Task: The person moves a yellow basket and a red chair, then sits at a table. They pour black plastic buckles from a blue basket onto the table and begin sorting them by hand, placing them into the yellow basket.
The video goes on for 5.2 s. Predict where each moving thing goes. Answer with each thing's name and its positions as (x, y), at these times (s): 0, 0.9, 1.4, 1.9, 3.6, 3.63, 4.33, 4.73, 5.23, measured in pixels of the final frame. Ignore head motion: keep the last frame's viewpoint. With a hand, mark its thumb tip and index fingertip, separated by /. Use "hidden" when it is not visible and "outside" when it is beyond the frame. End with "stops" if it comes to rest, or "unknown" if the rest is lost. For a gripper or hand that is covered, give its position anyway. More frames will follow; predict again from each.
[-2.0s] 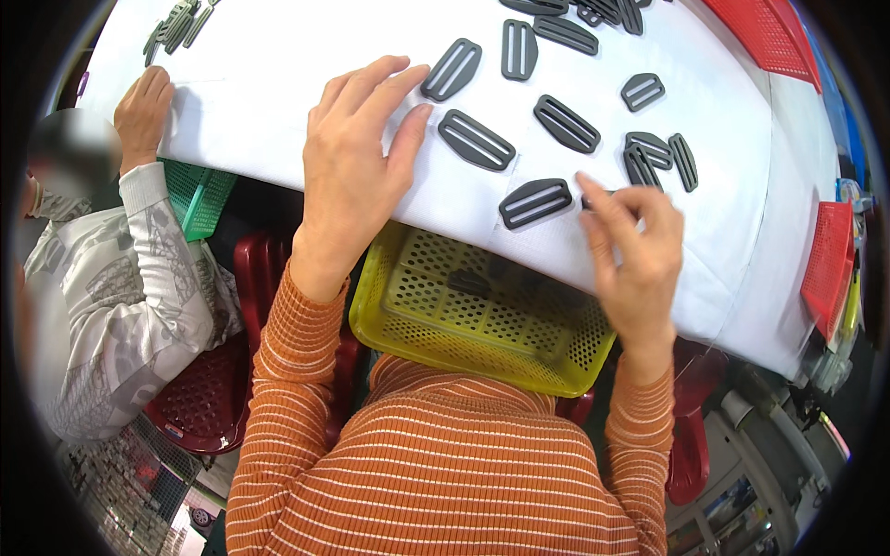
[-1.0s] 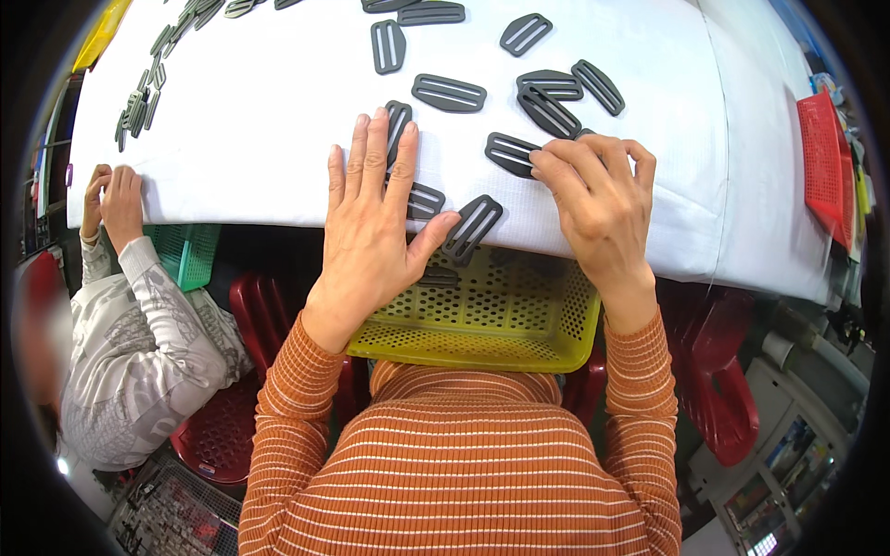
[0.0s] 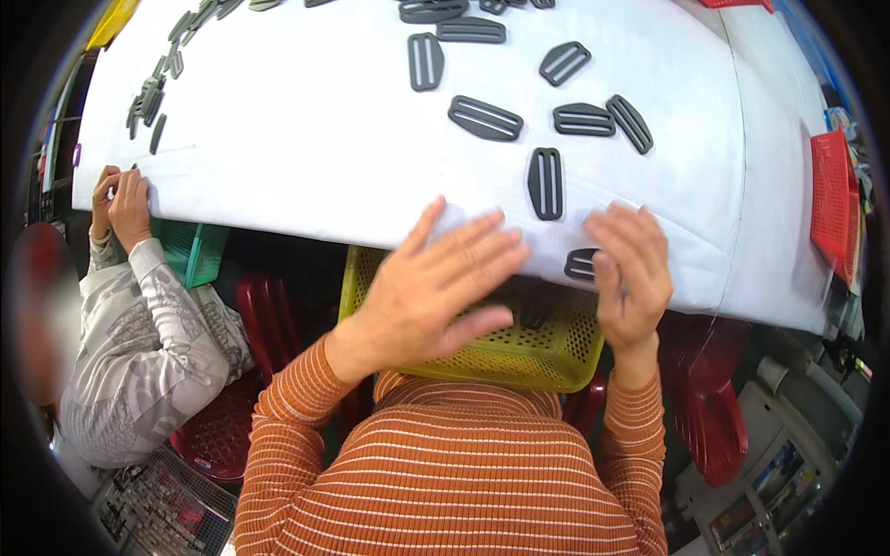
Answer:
black plastic buckle: (485, 118) (485, 118) (485, 118) (504, 144) hidden hidden hidden hidden hidden
black plastic buckle: (630, 124) (599, 144) (602, 148) (606, 153) hidden hidden hidden hidden hidden
black plastic buckle: (565, 63) (565, 63) (519, 108) (525, 110) hidden hidden hidden hidden hidden
black plastic buckle: hidden hidden hidden hidden (589, 169) (589, 170) (546, 227) stops
black plastic buckle: hidden hidden hidden hidden (604, 149) (604, 149) (611, 187) (603, 231) (609, 240)
black plastic buckle: hidden hidden hidden hidden hidden hidden (557, 149) (537, 168) (537, 168)
black plastic buckle: hidden hidden hidden hidden (600, 92) (600, 92) (600, 92) (610, 90) (533, 135)
left hand: (494, 297)/(512, 222) (446, 103)/(465, 58) (469, 131)/(501, 98) (490, 134)/(519, 82) (543, 176)/(577, 136) (538, 187)/(574, 151) (496, 154)/(546, 134) (563, 87)/(598, 60) (527, 82)/(564, 57)
right hand: (588, 244)/(593, 212) (594, 110)/(583, 89) (545, 154)/(535, 120) (586, 147)/(587, 97) (641, 181)/(648, 144) (624, 189)/(631, 151) (625, 215)/(630, 198) (619, 218)/(624, 200) (623, 125)/(633, 110)

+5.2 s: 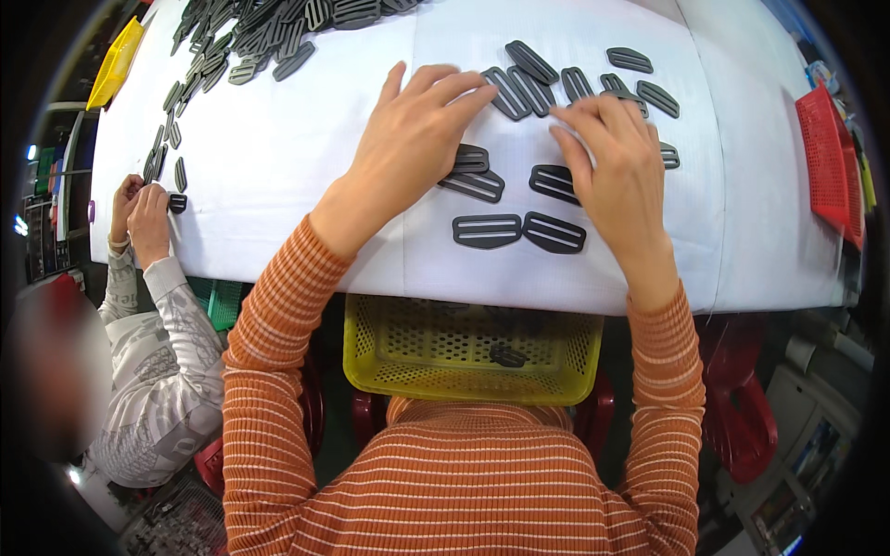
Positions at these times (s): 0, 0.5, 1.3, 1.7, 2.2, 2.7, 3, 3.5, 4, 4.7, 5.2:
black plastic buckle: (487, 229) (487, 229) (487, 229) (487, 229) (487, 229) (487, 229) (488, 257) hidden hidden hidden hidden
black plastic buckle: (553, 232) (553, 232) (553, 232) (553, 232) (553, 232) (554, 244) (556, 261) hidden hidden hidden hidden
black plastic buckle: (556, 183) (556, 183) (556, 183) (556, 183) (556, 183) (543, 196) (548, 208) hidden hidden hidden hidden
black plastic buckle: (473, 183) (473, 183) (473, 183) (473, 183) (473, 183) (473, 183) (482, 228) hidden hidden hidden hidden
black plastic buckle: (505, 93) (521, 103) (465, 118) (465, 118) (465, 118) (465, 118) hidden hidden hidden hidden hidden
black plastic buckle: (531, 90) (531, 90) (531, 90) (531, 90) (531, 90) (531, 90) (539, 162) hidden hidden hidden hidden
black plastic buckle: (531, 61) (536, 46) (509, 72) (509, 72) (509, 72) (509, 72) (551, 119) hidden hidden hidden hidden
black plastic buckle: (626, 164) (626, 164) (626, 164) (626, 164) (626, 164) (626, 164) (626, 164) (638, 164) (636, 162) (611, 207) (611, 207)
black plastic buckle: (665, 156) (665, 156) (665, 156) (665, 156) (665, 156) (665, 156) (665, 156) (661, 161) (675, 158) (648, 156) (648, 212)
black plastic buckle: (577, 86) (577, 86) (577, 86) (577, 86) (577, 86) (577, 86) (577, 86) (577, 86) (577, 86) (561, 104) (540, 155)
black plastic buckle: (594, 119) (594, 119) (594, 119) (594, 119) (594, 119) (594, 119) (594, 119) (594, 119) (554, 162) (509, 228) (509, 228)
left hand: (463, 116)/(489, 86) (505, 110)/(502, 89) (418, 60)/(428, 44) (457, 71)/(473, 47) (374, 30)/(402, 12) (464, 60)/(475, 37) (549, 193)/(573, 151) (599, 206)/(610, 179) (527, 175)/(545, 151) (541, 122)/(543, 100) (535, 214)/(562, 178)
right hand: (553, 132)/(559, 115) (556, 44)/(559, 43) (512, 145)/(499, 113) (563, 187)/(562, 155) (567, 255)/(579, 217) (557, 251)/(567, 205) (577, 274)/(580, 242) (630, 184)/(645, 161) (639, 179)/(640, 173) (650, 174)/(655, 152) (647, 135)/(641, 113)

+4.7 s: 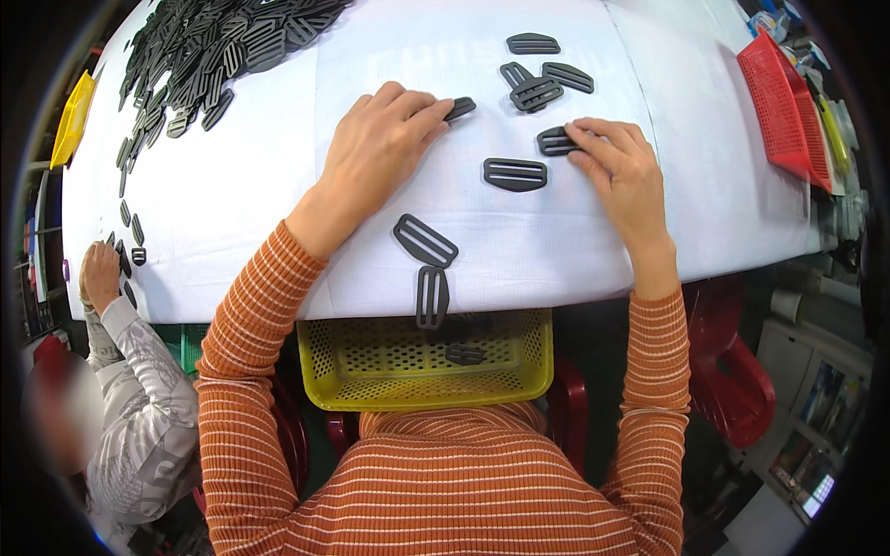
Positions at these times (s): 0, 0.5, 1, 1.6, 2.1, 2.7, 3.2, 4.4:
black plastic buckle: (559, 140) (563, 199) (563, 199) (563, 199) (563, 199) (563, 199) hidden hidden
black plastic buckle: (453, 108) (436, 165) (436, 165) (436, 165) (436, 165) (436, 165) (376, 224) hidden
black plastic buckle: (426, 240) (426, 240) (435, 311) (421, 298) (421, 298) hidden hidden hidden
black plastic buckle: (535, 93) (536, 102) (550, 130) (566, 164) (566, 164) (566, 164) hidden hidden
black plastic buckle: (517, 76) (517, 76) (508, 96) (477, 135) (477, 135) (477, 135) hidden hidden
black plastic buckle: (533, 43) (533, 43) (533, 43) (545, 44) (544, 74) (541, 73) (423, 150) hidden
left hand: (442, 130)/(441, 107) (443, 224)/(461, 183) (438, 272)/(472, 242) (359, 181)/(384, 157) (368, 191)/(386, 162) (403, 282)/(413, 213) (310, 221)/(298, 170) (227, 99)/(205, 90)
right hand: (570, 157)/(572, 134) (560, 118)/(550, 97) (515, 127)/(522, 103) (562, 51)/(561, 38) (584, 82)/(575, 69) (540, 118)/(549, 61) (433, 263)/(407, 210) (379, 134)/(383, 129)

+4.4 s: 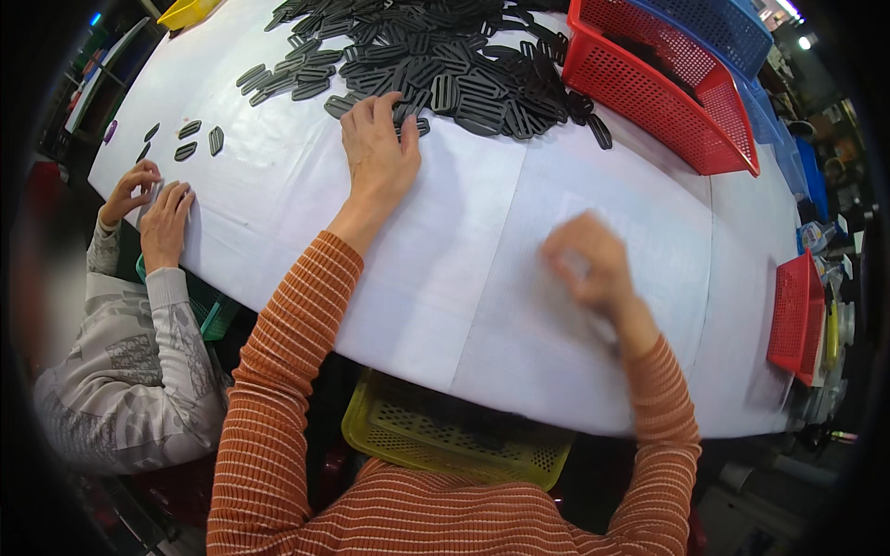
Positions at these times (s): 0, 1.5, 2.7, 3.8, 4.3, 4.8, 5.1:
black plastic buckle: hidden (543, 278) (529, 262) (530, 309) stops
black plastic buckle: hidden (571, 270) hidden (573, 252) (570, 316) stops
black plastic buckle: hidden hidden hidden hidden (536, 208) (517, 226) (493, 227)
black plastic buckle: hidden hidden hidden hidden hidden (573, 232) (532, 267)
left hand: (413, 122)/(396, 96) (501, 378)/(532, 364) (482, 249)/(500, 223) (518, 213)/(521, 191) (539, 220)/(539, 189) (508, 214)/(506, 202) (477, 193)/(475, 180)
right hand: (547, 254)/(550, 252) (572, 312)/(577, 296) (559, 273)/(546, 262) (554, 255)/(588, 235) (581, 264)/(595, 247) (579, 249)/(581, 252) (552, 275)/(558, 267)

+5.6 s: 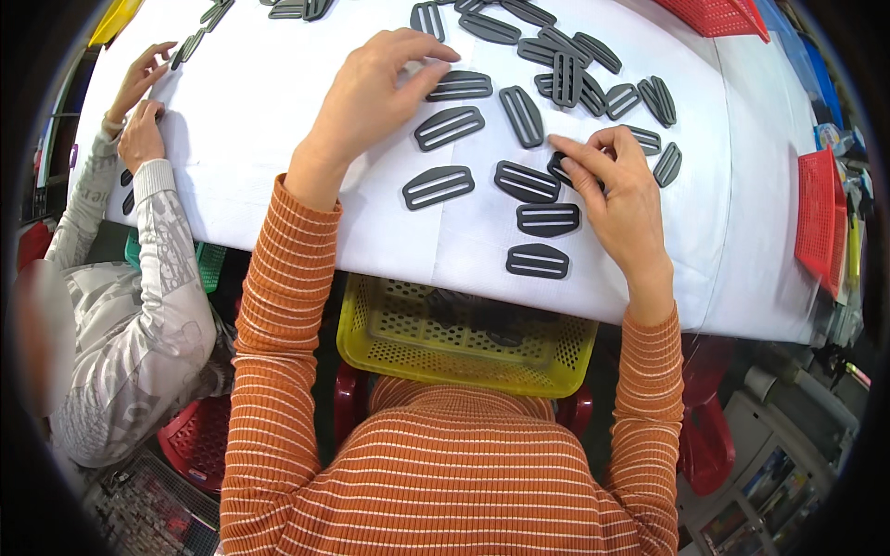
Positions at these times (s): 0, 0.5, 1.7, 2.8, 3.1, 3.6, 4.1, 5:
black plastic buckle: (527, 182) (509, 179) hidden hidden hidden hidden hidden hidden
black plastic buckle: (458, 86) (491, 99) hidden hidden hidden hidden hidden hidden
black plastic buckle: (521, 115) (531, 145) hidden hidden hidden hidden hidden hidden
black plastic buckle: (566, 78) (566, 78) (550, 91) (468, 194) (468, 194) (471, 188) (484, 189) hidden
black plastic buckle: hidden hidden hidden (560, 77) (505, 107) stops
black plastic buckle: hidden hidden hidden (606, 185) (612, 176) (601, 191) (582, 227) (582, 227)
black plastic buckle: hidden hidden hidden (629, 161) (629, 161) (629, 161) (629, 161) (586, 154)
left hand: (439, 69)/(452, 56) (527, 188)/(553, 143) (539, 99)/(555, 71) (524, 95)/(545, 80) (479, 141)/(493, 124) (445, 178)/(464, 153) (487, 190)/(508, 162) (567, 163)/(583, 144)
right hand: (571, 161)/(562, 136) (574, 237)/(580, 199) (586, 160)/(580, 134) (653, 166)/(655, 149) (588, 184)/(614, 161) (584, 233)/(600, 206) (598, 221)/(608, 201) (639, 196)/(636, 179)

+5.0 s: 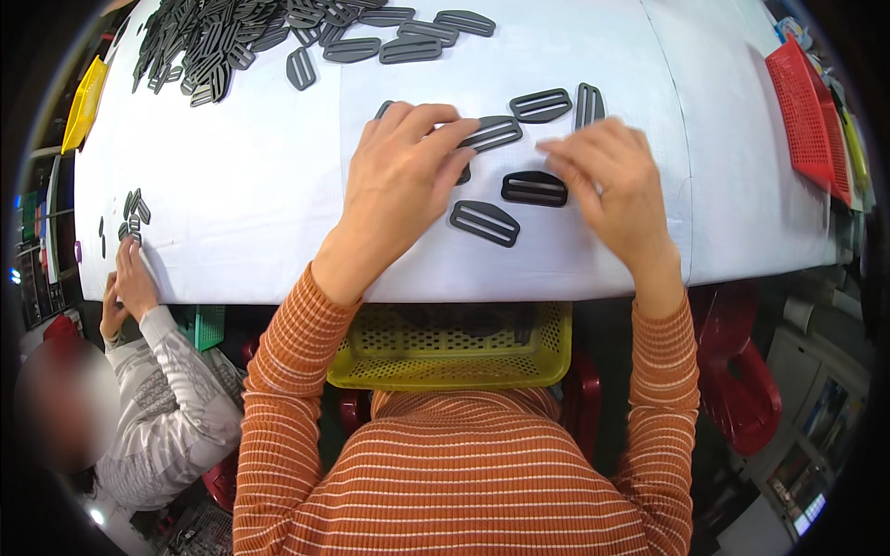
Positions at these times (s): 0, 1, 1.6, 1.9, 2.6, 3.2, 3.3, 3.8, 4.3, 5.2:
black plastic buckle: hidden (385, 218) (385, 218) (407, 216) hidden hidden hidden hidden hidden hidden
black plastic buckle: (488, 133) (458, 116) (458, 116) hidden hidden hidden hidden hidden hidden hidden
black plastic buckle: (590, 107) (612, 117) (568, 124) hidden hidden hidden hidden hidden hidden hidden
black plastic buckle: (300, 68) (300, 68) (300, 68) (300, 68) (300, 68) (327, 41) (370, 66) hidden hidden hidden
bunch of black plastic buckles: (410, 40) (410, 40) (410, 40) (410, 40) (410, 40) (396, 63) (452, 99) (494, 131) (519, 133) (519, 133)
left hand: (461, 154)/(470, 127) (346, 117)/(350, 91) (406, 258)/(365, 121) (449, 279)/(442, 129) (309, 130)/(293, 79) (369, 85)/(348, 46) (403, 131)/(392, 75) (383, 225)/(388, 183) (368, 236)/(381, 199) (471, 225)/(484, 186)
right hand: (560, 160)/(550, 142) (606, 121)/(615, 110) (532, 145)/(533, 78) (454, 210)/(442, 135) (513, 92)/(514, 37) (382, 50)/(365, 39) (440, 81)/(419, 66) (483, 203)/(469, 165) (517, 241)/(520, 207) (559, 255)/(564, 227)

